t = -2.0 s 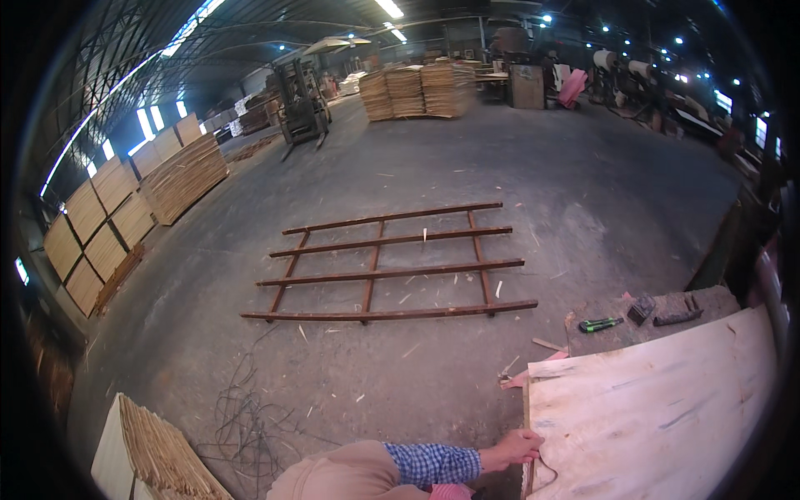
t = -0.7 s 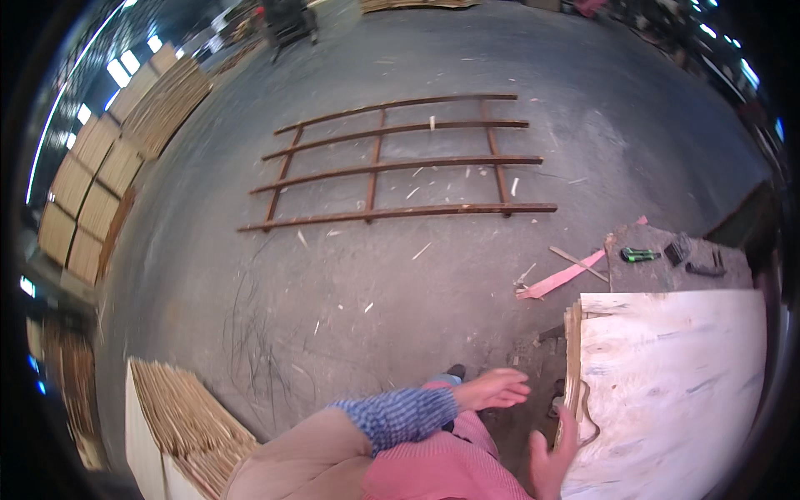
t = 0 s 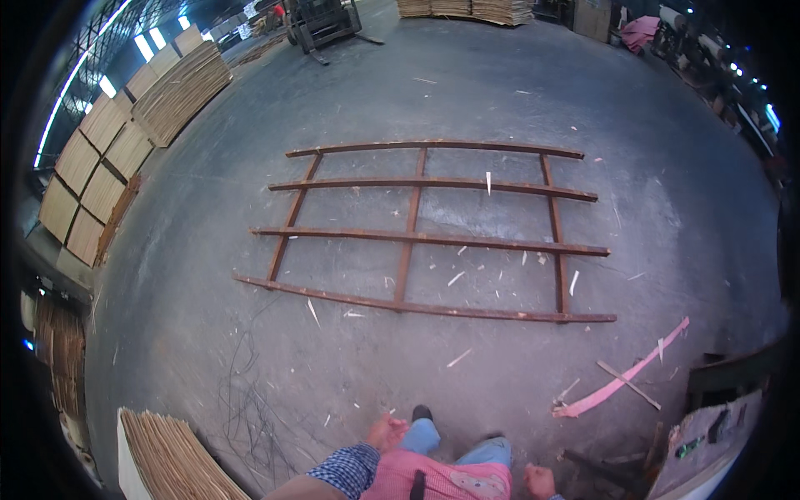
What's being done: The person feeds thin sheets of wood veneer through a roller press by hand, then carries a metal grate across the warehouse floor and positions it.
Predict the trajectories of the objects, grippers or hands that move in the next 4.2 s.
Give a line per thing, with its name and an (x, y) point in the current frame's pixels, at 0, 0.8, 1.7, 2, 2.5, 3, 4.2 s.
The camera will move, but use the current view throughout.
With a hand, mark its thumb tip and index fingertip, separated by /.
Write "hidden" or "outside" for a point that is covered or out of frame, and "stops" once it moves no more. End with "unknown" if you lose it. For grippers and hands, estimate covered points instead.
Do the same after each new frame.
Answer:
rusty metal grate: (414, 210) (414, 210) (418, 191) (434, 145) (421, 103) (424, 95) (424, 95)
left hand: (386, 412)/(398, 424) (347, 325)/(354, 337) (329, 283)/(346, 295) (350, 164)/(364, 178) (370, 35)/(374, 41) (368, 84)/(375, 95) (534, 429)/(541, 434)
right hand: (529, 467)/(524, 475) (472, 324)/(461, 340) (524, 281)/(508, 289) (567, 158)/(557, 163) (521, 25)/(516, 31) (491, 131)/(493, 131) (510, 457)/(536, 432)

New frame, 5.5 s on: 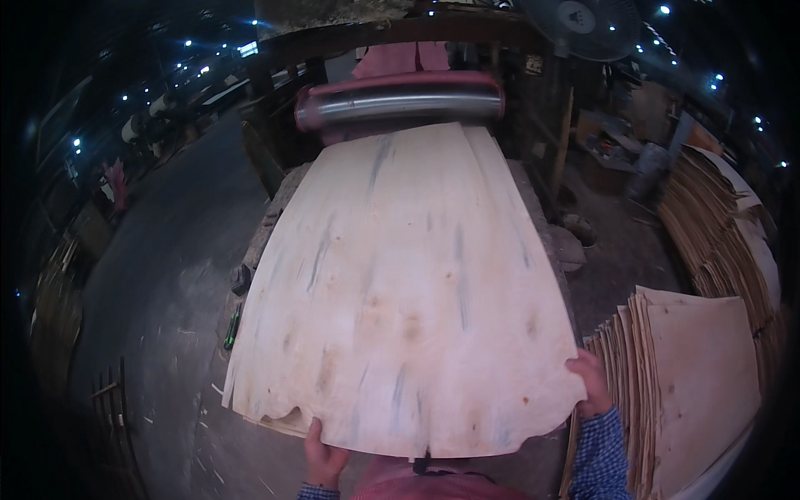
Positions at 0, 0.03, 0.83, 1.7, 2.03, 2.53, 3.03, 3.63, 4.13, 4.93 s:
veneer sheet with grey streaks and small notch: (402, 269) (406, 267) (396, 182) (406, 134) (406, 134) hidden hidden hidden hidden hidden
veneer sheet with ragged split edge: hidden hidden (407, 338) (410, 274) (399, 266) (400, 260) (387, 211) (377, 160) (377, 160) hidden
veneer sheet with wide notch: hidden hidden hidden hidden hidden hidden (406, 379) (406, 379) (387, 292) (398, 251)
left hand: (314, 422)/(333, 410) (311, 421)/(327, 408) (341, 250)/(350, 252) (323, 435)/(355, 428) (311, 404)/(324, 391) (318, 413)/(324, 399) (327, 296)/(335, 285) (376, 325)/(382, 335) (301, 440)/(333, 418) (314, 389)/(316, 371)
right hand: (569, 367)/(559, 352) (567, 372)/(557, 358) (535, 398)/(551, 377) (574, 321)/(554, 312) (546, 363)/(536, 354) (553, 364)/(544, 354) (540, 362)/(546, 344) (557, 363)/(567, 356) (575, 315)/(557, 312) (571, 320)/(555, 317)

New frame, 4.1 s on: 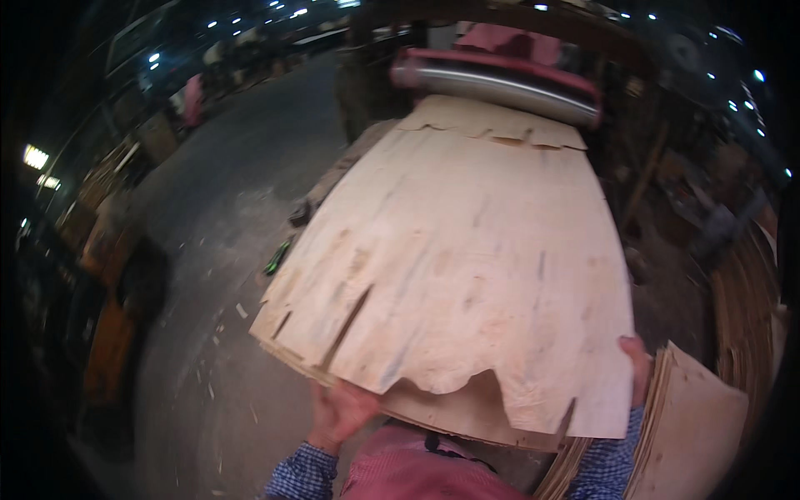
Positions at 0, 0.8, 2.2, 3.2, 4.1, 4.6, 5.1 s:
veneer sheet with wide notch: (462, 256) (486, 220) (499, 131) hidden hidden hidden hidden
plain pale veneer sheet: (450, 410) (450, 410) (387, 311) (496, 218) (537, 148) stops
pale veneer sheet with tiny knots: hidden hidden hidden (425, 391) (425, 391) (481, 269) (484, 261)
left hand: (322, 374)/(363, 363) (357, 328)/(364, 312) (365, 378)/(389, 386) (383, 314)/(392, 315) (345, 359)/(377, 365) (333, 358)/(355, 348) (335, 383)/(352, 372)

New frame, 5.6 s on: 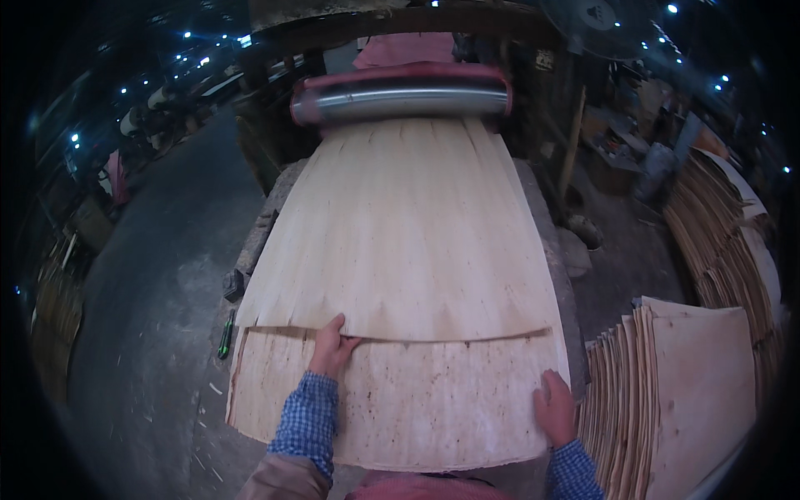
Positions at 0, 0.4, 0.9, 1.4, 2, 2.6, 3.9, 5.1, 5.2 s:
pale veneer sheet with tiny knots: (402, 225) (410, 196) (410, 178) (410, 178) hidden hidden hidden hidden hidden
veneer sheet with a row of dark knots: (406, 394) (406, 394) (406, 394) (399, 301) (411, 285) (389, 203) (432, 131) hidden hidden
whitish veneer sheet with brown streaks: hidden hidden hidden hidden (444, 458) (444, 458) (420, 301) (435, 174) (435, 174)
left hand: (339, 315)/(343, 310) (346, 270)/(353, 274) (321, 445)/(334, 445) (327, 453)/(351, 456) (333, 426)/(333, 410) (360, 267)/(365, 268) (317, 454)/(316, 434) (361, 386)/(376, 379) (351, 436)/(382, 435)
right hand: (540, 392)/(549, 374) (546, 407)/(555, 394) (552, 388)/(561, 378) (564, 339)/(551, 329) (587, 338)/(574, 327) (551, 413)/(564, 394) (588, 394)/(573, 377) (556, 410)/(551, 396) (557, 400)/(547, 384)

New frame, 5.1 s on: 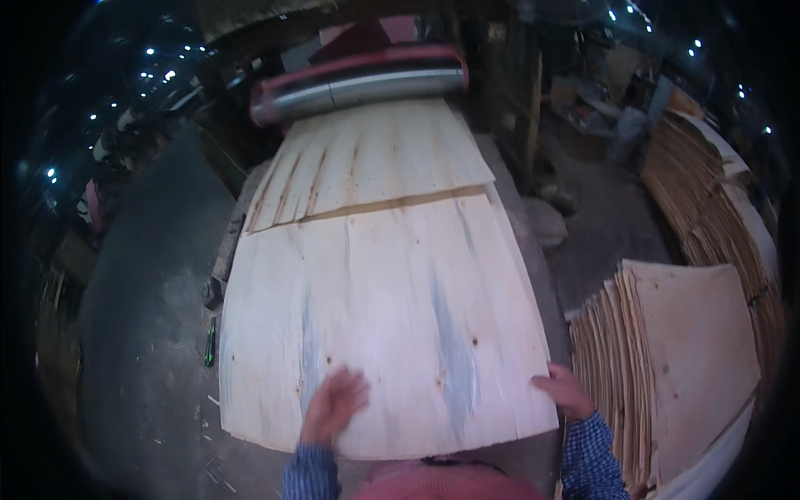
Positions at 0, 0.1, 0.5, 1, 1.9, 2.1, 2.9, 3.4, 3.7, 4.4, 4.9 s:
knotty veneer sheet with blue-grey stains: (381, 306) (381, 306) (370, 279) (371, 272) (371, 256) stops
left hand: (332, 375)/(347, 367) (328, 425)/(359, 422) (297, 427)/(311, 410) (317, 446)/(333, 437) (312, 434)/(331, 438) (336, 445)/(325, 432) (277, 433)/(293, 432) (279, 430)/(294, 418) (279, 431)/(293, 414) (280, 429)/(294, 421) (278, 430)/(293, 422)
right hand: (532, 384)/(527, 369) (529, 373)/(517, 357) (536, 374)/(521, 359) (547, 383)/(533, 371) (522, 375)/(526, 361) (510, 362)/(531, 337) (501, 362)/(521, 340) stops

